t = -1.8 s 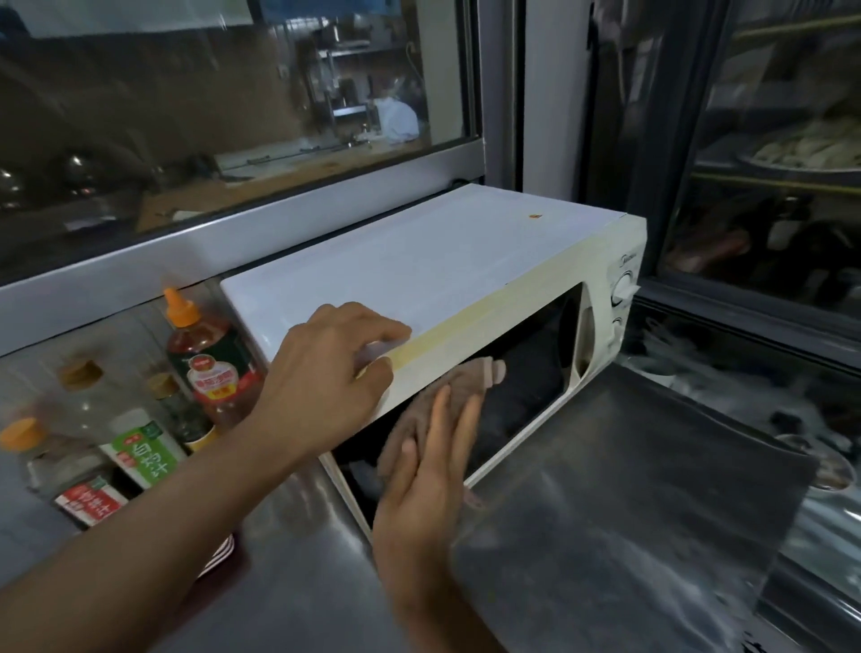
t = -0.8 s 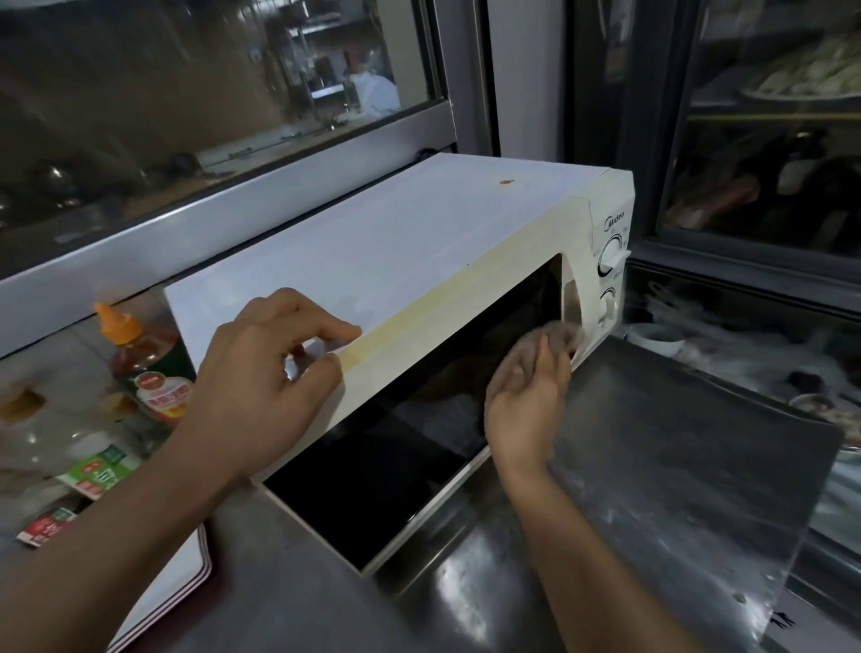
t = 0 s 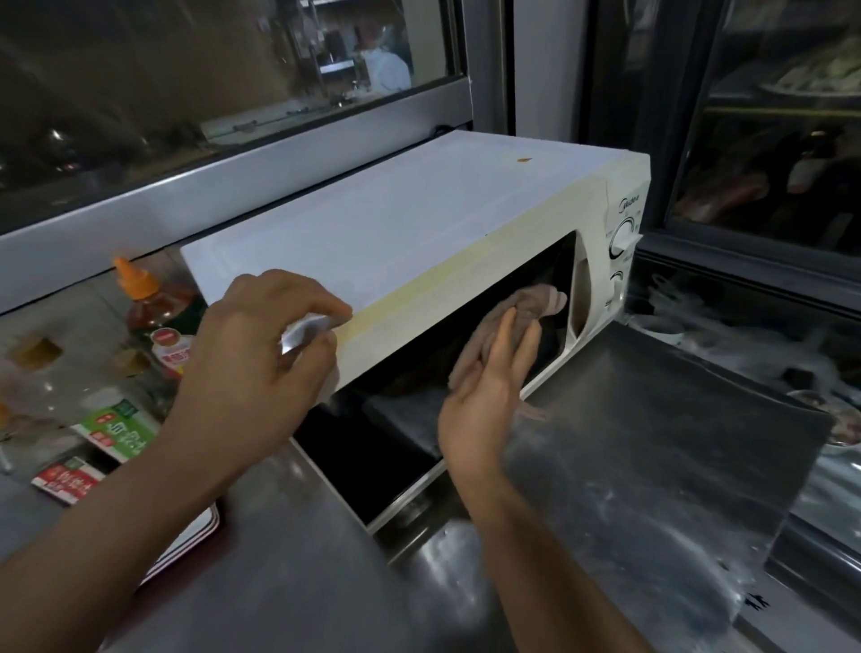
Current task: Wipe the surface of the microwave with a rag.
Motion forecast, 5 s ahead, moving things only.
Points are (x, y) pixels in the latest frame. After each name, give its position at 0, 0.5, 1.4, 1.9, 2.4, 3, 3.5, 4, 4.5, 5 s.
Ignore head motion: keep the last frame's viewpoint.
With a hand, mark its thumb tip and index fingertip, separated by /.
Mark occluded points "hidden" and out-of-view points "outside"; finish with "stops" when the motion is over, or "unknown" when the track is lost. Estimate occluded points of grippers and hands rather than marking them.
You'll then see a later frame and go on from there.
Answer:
brown cleaning rag: (500, 330) (442, 356) (435, 465) (387, 451) (433, 479) (541, 383) (454, 461) (358, 551) (367, 522) (252, 444)
left hand: (322, 327)/(345, 311) (292, 362)/(313, 340) (263, 394)/(294, 355) (265, 390)/(293, 352) (265, 387)/(294, 349) (258, 386)/(294, 356) (260, 388)/(291, 353) (269, 389)/(297, 351) (240, 394)/(276, 332) (7, 475)/(45, 380)
right hand: (482, 382)/(514, 320) (434, 391)/(452, 326) (436, 455)/(442, 431) (380, 467)/(391, 425) (443, 474)/(466, 441) (552, 373)/(558, 353) (463, 462)/(472, 428) (381, 546)/(368, 521) (384, 536)/(366, 467) (286, 464)/(247, 352)

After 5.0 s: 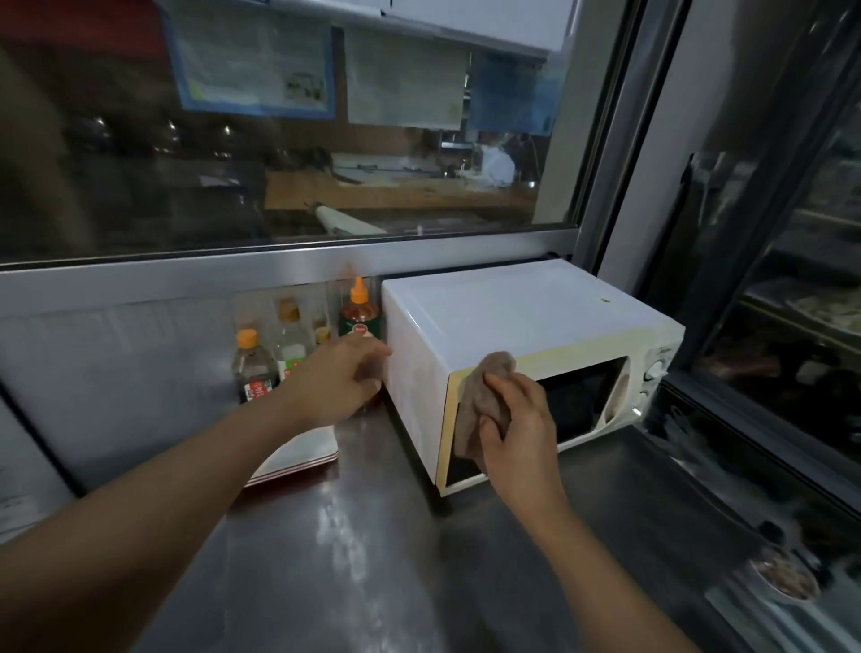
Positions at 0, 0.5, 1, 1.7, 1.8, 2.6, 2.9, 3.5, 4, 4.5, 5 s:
brown cleaning rag: (480, 401) (452, 362) (448, 360) (451, 351) (448, 351) (434, 342) (415, 379) (409, 343) (402, 331) (405, 369) (400, 378)
left hand: (375, 378)/(390, 345) (347, 350)/(369, 318) (353, 353)/(379, 328) (385, 323)/(410, 299) (384, 321)/(412, 298) (383, 316)/(409, 297) (381, 313)/(407, 292) (366, 321)/(400, 289) stops
right hand: (494, 413)/(489, 365) (460, 389)/(459, 334) (448, 379)/(455, 343) (445, 388)/(447, 348) (444, 386)/(445, 348) (419, 380)/(416, 342) (404, 405)/(406, 378) (402, 372)/(400, 346) (396, 354)/(393, 328) (397, 399)/(393, 373) (394, 405)/(388, 378)

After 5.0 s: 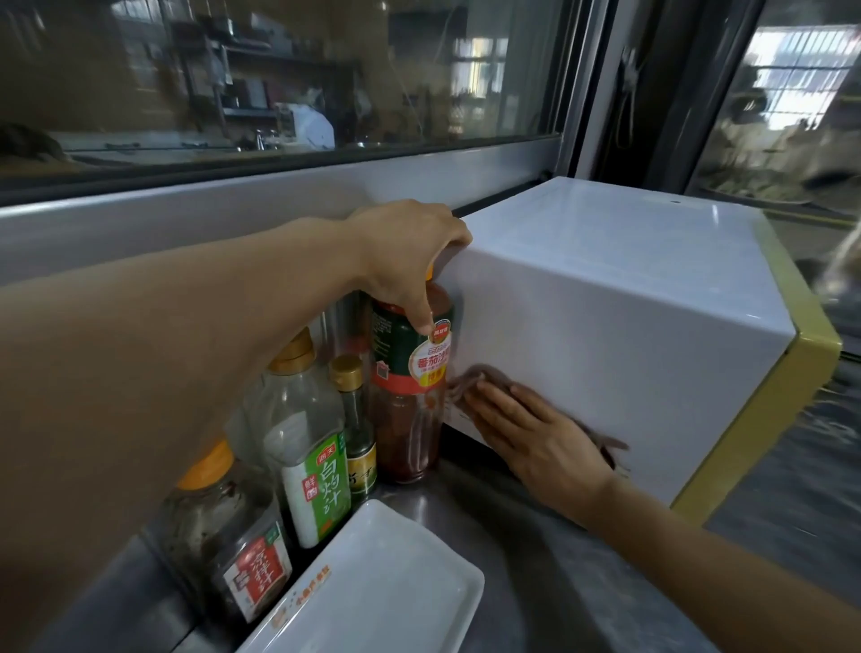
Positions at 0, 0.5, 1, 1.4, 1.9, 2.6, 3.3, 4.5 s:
brown cleaning rag: (495, 393) (543, 417) (584, 415) (750, 343) (806, 337) (774, 378) (612, 456) (480, 396)
left hand: (436, 325)/(467, 234) (489, 360)/(536, 244) (511, 365)/(535, 244) (558, 373)/(597, 258) (559, 375)/(593, 257) (523, 357)/(575, 247) (475, 333)/(513, 239) (471, 327)/(516, 240)
right hand: (509, 440)/(471, 401) (563, 471)/(525, 433) (621, 488)/(578, 441) (789, 420)/(736, 358) (786, 393)/(817, 329) (747, 437)/(776, 380) (629, 515)/(593, 453) (487, 445)/(456, 403)

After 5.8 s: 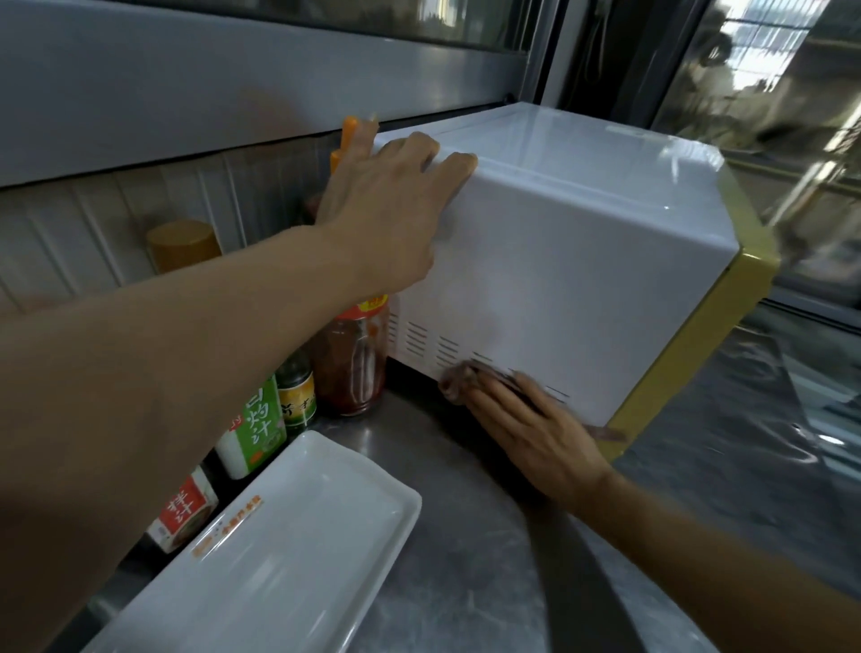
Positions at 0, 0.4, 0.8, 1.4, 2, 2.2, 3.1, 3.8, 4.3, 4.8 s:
brown cleaning rag: (482, 382) (460, 370) (548, 425) (741, 413) (637, 386) (609, 428) (610, 464) (699, 435) (802, 364) outside
left hand: (421, 236)/(467, 142) (469, 270)/(534, 159) (463, 270)/(528, 162) (478, 279)/(533, 155) (527, 300)/(592, 186) (529, 298)/(593, 183) (520, 298)/(594, 182) (534, 297)/(604, 168) (668, 337)/(695, 165) unknown
right hand: (524, 430)/(490, 394) (476, 414)/(441, 381) (585, 486)/(555, 459) (752, 424)/(752, 358) (660, 383)/(679, 376) (629, 422)/(633, 421) (641, 446)/(626, 459) (721, 440)/(718, 407) (830, 381)/(820, 342) outside

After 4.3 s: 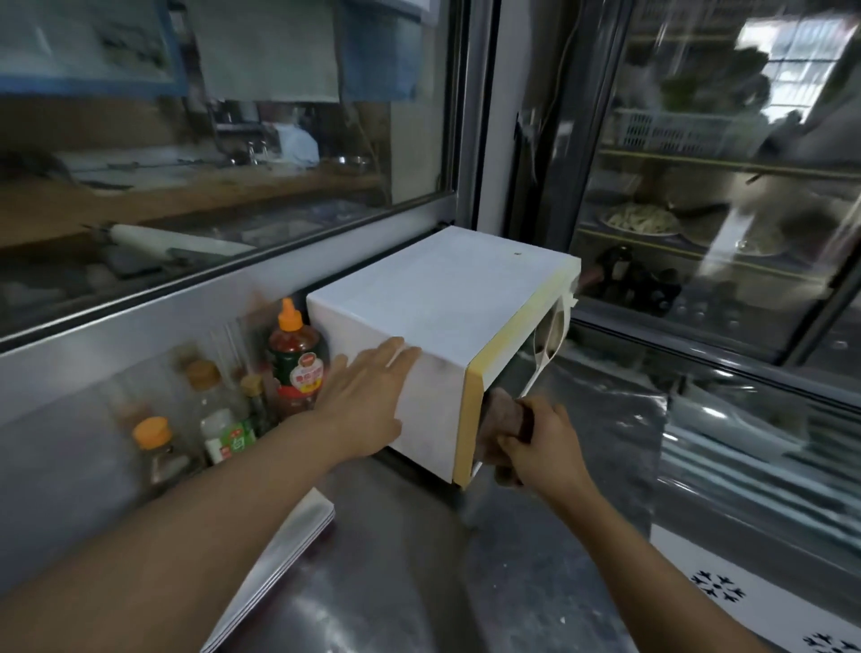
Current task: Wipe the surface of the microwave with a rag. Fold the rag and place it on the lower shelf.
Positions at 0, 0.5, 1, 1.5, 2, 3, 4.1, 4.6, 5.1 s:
brown cleaning rag: (500, 428) (517, 500) outside outside outside outside (823, 461) (767, 514) (704, 532)
left hand: (398, 417)/(417, 337) (406, 536)/(412, 420) outside outside outside outside/(835, 388) (743, 466)/(769, 481) (704, 524)/(700, 534) (661, 554)/(664, 557)
right hand: (512, 438)/(512, 416) (524, 490)/(539, 454) outside unknown

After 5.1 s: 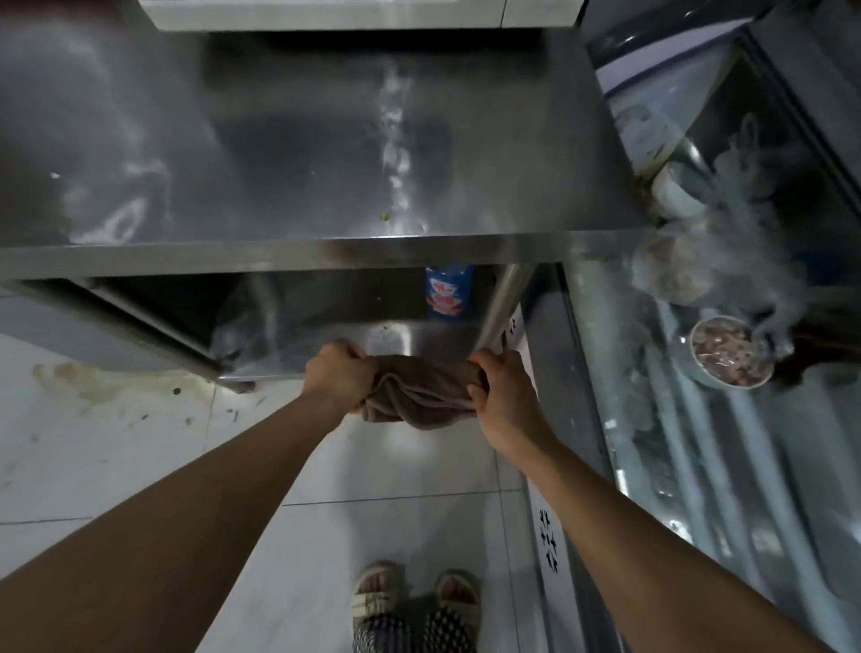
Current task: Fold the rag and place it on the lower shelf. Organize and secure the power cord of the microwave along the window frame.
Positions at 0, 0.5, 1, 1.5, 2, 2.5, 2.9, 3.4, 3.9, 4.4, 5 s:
brown cleaning rag: (421, 390) (418, 385) (416, 367) (424, 350) (425, 352) (439, 355) (439, 355) (439, 355) (439, 355) (439, 355) hidden
left hand: (371, 359)/(371, 364) (387, 363)/(382, 363) (390, 344)/(389, 347) (405, 331)/(399, 327) (403, 347)/(403, 329) (395, 365)/(394, 341) (410, 381)/(413, 345) (485, 336)/(489, 281) (669, 19)/outside unknown
right hand: (468, 380)/(464, 360) (450, 372)/(450, 367) (440, 366)/(442, 354) (444, 334)/(454, 323) (447, 355)/(456, 334) (450, 393)/(453, 360) (482, 411)/(486, 371) (596, 375)/(595, 312) outside unknown

